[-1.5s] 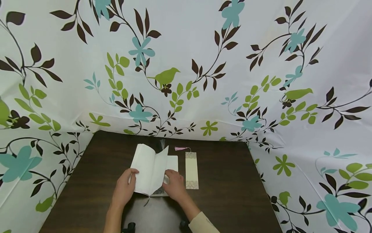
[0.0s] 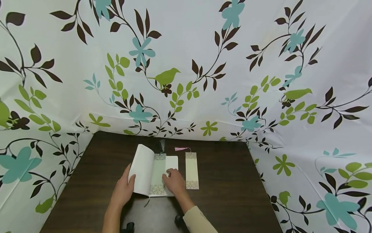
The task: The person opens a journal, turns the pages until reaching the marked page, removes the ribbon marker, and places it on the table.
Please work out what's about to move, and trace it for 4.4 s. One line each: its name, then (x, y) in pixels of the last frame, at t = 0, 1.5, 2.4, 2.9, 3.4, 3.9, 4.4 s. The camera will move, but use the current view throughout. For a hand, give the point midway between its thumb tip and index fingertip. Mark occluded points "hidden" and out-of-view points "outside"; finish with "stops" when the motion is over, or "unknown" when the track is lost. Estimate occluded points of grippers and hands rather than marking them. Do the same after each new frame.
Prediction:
pale blue-green bookmark: (158, 173) (199, 164) (207, 168) stops
right hand: (163, 175) (205, 168) (215, 170) (202, 165) (166, 174) (154, 191) (155, 192)

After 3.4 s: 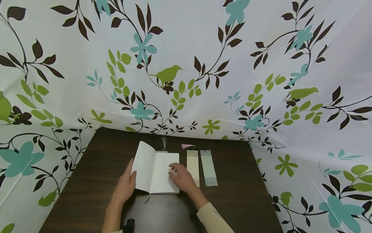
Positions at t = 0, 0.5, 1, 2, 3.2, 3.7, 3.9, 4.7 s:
right hand: (167, 172) (155, 189) (156, 189) (165, 170) (150, 182) (157, 186) (157, 187) (160, 191)

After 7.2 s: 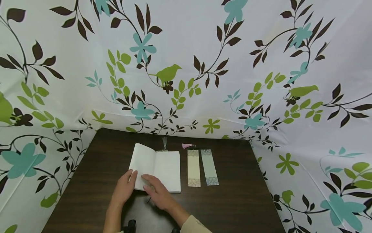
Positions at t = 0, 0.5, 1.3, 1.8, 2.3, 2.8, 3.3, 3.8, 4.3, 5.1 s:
pale yellow bookmark with gray-green tassel: hidden hidden hidden hidden hidden (154, 174) (154, 174) (154, 174) (156, 169) (161, 165)
right hand: (140, 184) (157, 185) (160, 188) (161, 192) (162, 190) (166, 169) (140, 185) (149, 182) (163, 179) (166, 174)

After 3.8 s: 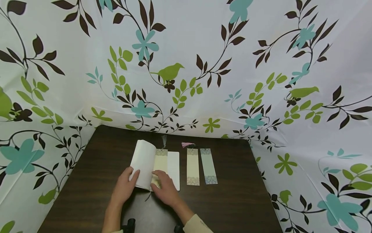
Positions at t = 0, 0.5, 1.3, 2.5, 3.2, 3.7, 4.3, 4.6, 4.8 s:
pale yellow bookmark with gray-green tassel: (160, 168) (160, 169) (164, 165) (221, 165) stops
left hand: (133, 176) (133, 176) (134, 175) (131, 165) stops
right hand: (149, 180) (163, 177) (166, 172) (227, 173) (230, 172) (213, 168) (166, 179) (156, 185) (156, 186)

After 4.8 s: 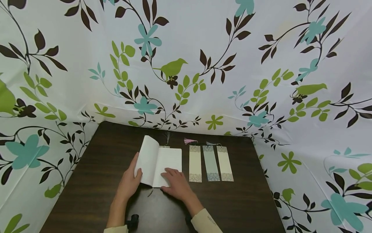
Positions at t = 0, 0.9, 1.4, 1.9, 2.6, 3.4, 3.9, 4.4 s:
left hand: (135, 162) (134, 162) (135, 162) (135, 162) (139, 165) (136, 169) stops
right hand: (159, 183) (164, 188) (166, 187) (167, 185) (166, 168) (151, 179) (158, 182) (159, 183)

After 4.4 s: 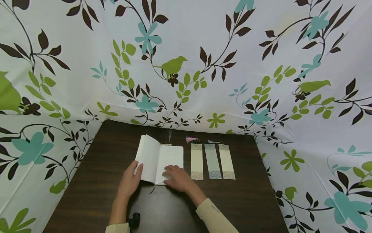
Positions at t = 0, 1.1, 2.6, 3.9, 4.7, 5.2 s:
left hand: (139, 168) (138, 167) (138, 163) (136, 162) (133, 160) unknown
right hand: (161, 181) (166, 183) (169, 163) (153, 177) (164, 179) (165, 180)

